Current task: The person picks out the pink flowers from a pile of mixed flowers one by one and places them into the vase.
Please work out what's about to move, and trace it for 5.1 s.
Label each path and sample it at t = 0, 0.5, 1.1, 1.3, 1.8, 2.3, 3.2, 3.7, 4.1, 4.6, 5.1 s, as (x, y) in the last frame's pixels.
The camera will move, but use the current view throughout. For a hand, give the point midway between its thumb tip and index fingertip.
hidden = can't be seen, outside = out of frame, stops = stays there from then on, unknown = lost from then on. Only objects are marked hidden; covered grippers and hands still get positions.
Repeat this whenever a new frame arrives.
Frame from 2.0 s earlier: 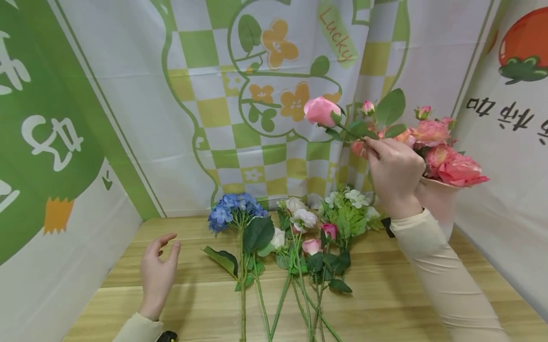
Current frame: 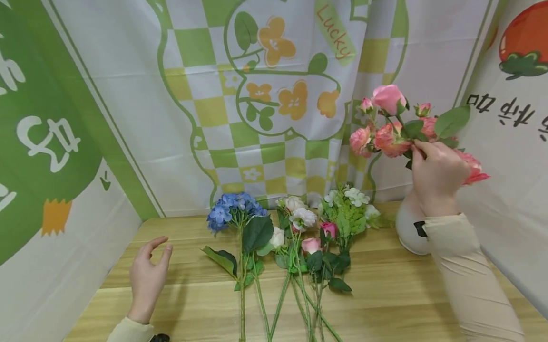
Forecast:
light pink rose with a closed bloom: (389, 99) (399, 103) (414, 99) (414, 97) (413, 100) (408, 105) (406, 106) (404, 110) (404, 117) stops
left hand: (163, 240) (162, 240) (163, 241) (163, 241) (163, 241) (163, 241) (161, 240) (161, 240) (161, 241) (163, 240) (176, 231)
right hand: (405, 141) (411, 146) (417, 145) (417, 146) (417, 150) (415, 151) (414, 152) (411, 146) (413, 153) stops

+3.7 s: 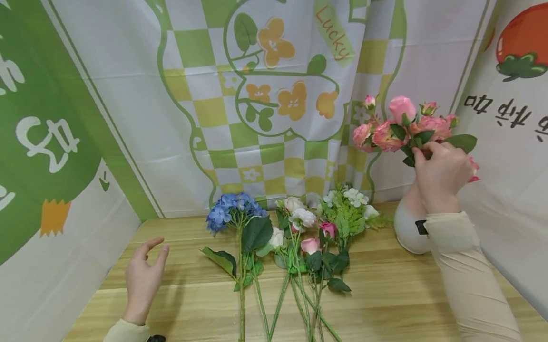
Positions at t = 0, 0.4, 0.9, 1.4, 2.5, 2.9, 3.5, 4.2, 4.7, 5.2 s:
light pink rose with an open bloom: (311, 246) (311, 246) (311, 246) (311, 246) (311, 246) (311, 246) (311, 246) (312, 243) (313, 232) (308, 214)
left hand: (160, 241) (161, 242) (162, 241) (175, 232) (253, 222) (280, 237) (306, 258) (305, 260) (301, 251) (296, 237)
right hand: (410, 147) (411, 154) (411, 156) (410, 154) (360, 184) (345, 193) (341, 199) (338, 201) stops

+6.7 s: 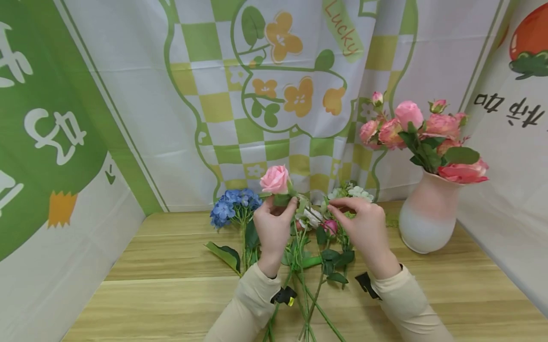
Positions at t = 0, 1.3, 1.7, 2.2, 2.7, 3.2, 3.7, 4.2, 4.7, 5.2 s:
light pink rose with an open bloom: (276, 181) (284, 187) (297, 171) (316, 160) (333, 144) (342, 131) (336, 125) (339, 119) (353, 111) (373, 106)
left hand: (287, 195) (294, 198) (289, 201) (261, 211) (237, 222) (212, 230) (194, 236) (180, 240) (172, 244) (173, 244)
right hand: (319, 205) (313, 215) (326, 204) (344, 189) (360, 174) (370, 160) (370, 149) (375, 140) (383, 137) (395, 142)

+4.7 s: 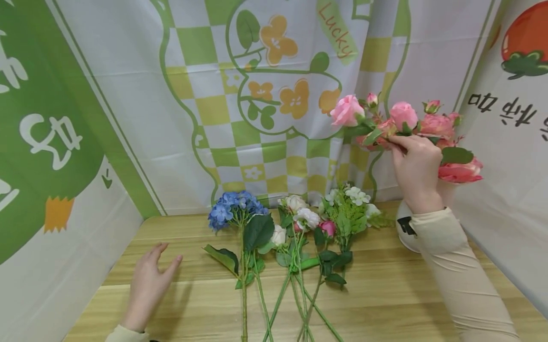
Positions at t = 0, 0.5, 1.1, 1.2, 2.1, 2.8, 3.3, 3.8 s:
light pink rose with an open bloom: (348, 112) (367, 107) (389, 103) (391, 104) (398, 115) (395, 128) (396, 129) (399, 136)
right hand: (379, 138) (390, 142) (405, 145) (405, 146) (413, 156) (411, 160) (404, 153) (409, 158)

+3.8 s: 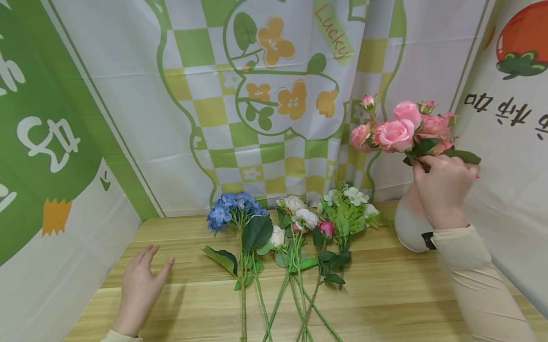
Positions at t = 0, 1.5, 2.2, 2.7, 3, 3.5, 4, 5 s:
light pink rose with an open bloom: (396, 136) (412, 143) stops
left hand: (162, 251) (169, 246) (204, 227) (230, 218) (245, 214) (270, 215) (303, 228) (318, 236)
right hand: (406, 158) (416, 164) (391, 174) (362, 181) (354, 184) (352, 189) (349, 195) (348, 206)

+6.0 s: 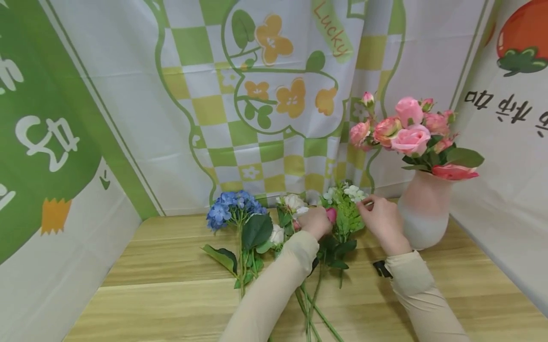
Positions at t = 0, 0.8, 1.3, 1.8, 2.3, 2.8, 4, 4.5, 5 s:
deep magenta rose: (331, 218) (326, 190) (324, 171) (297, 158) (273, 160) (279, 168) (281, 177) (278, 175) (289, 171)
left hand: (318, 222) (315, 209) (316, 192) (297, 181) (282, 176) (287, 181) (294, 184) (292, 183) (276, 183)
right hand: (350, 203) (352, 195) (352, 187) (343, 180) (324, 180) (311, 182) (303, 192) (303, 191) (311, 186)

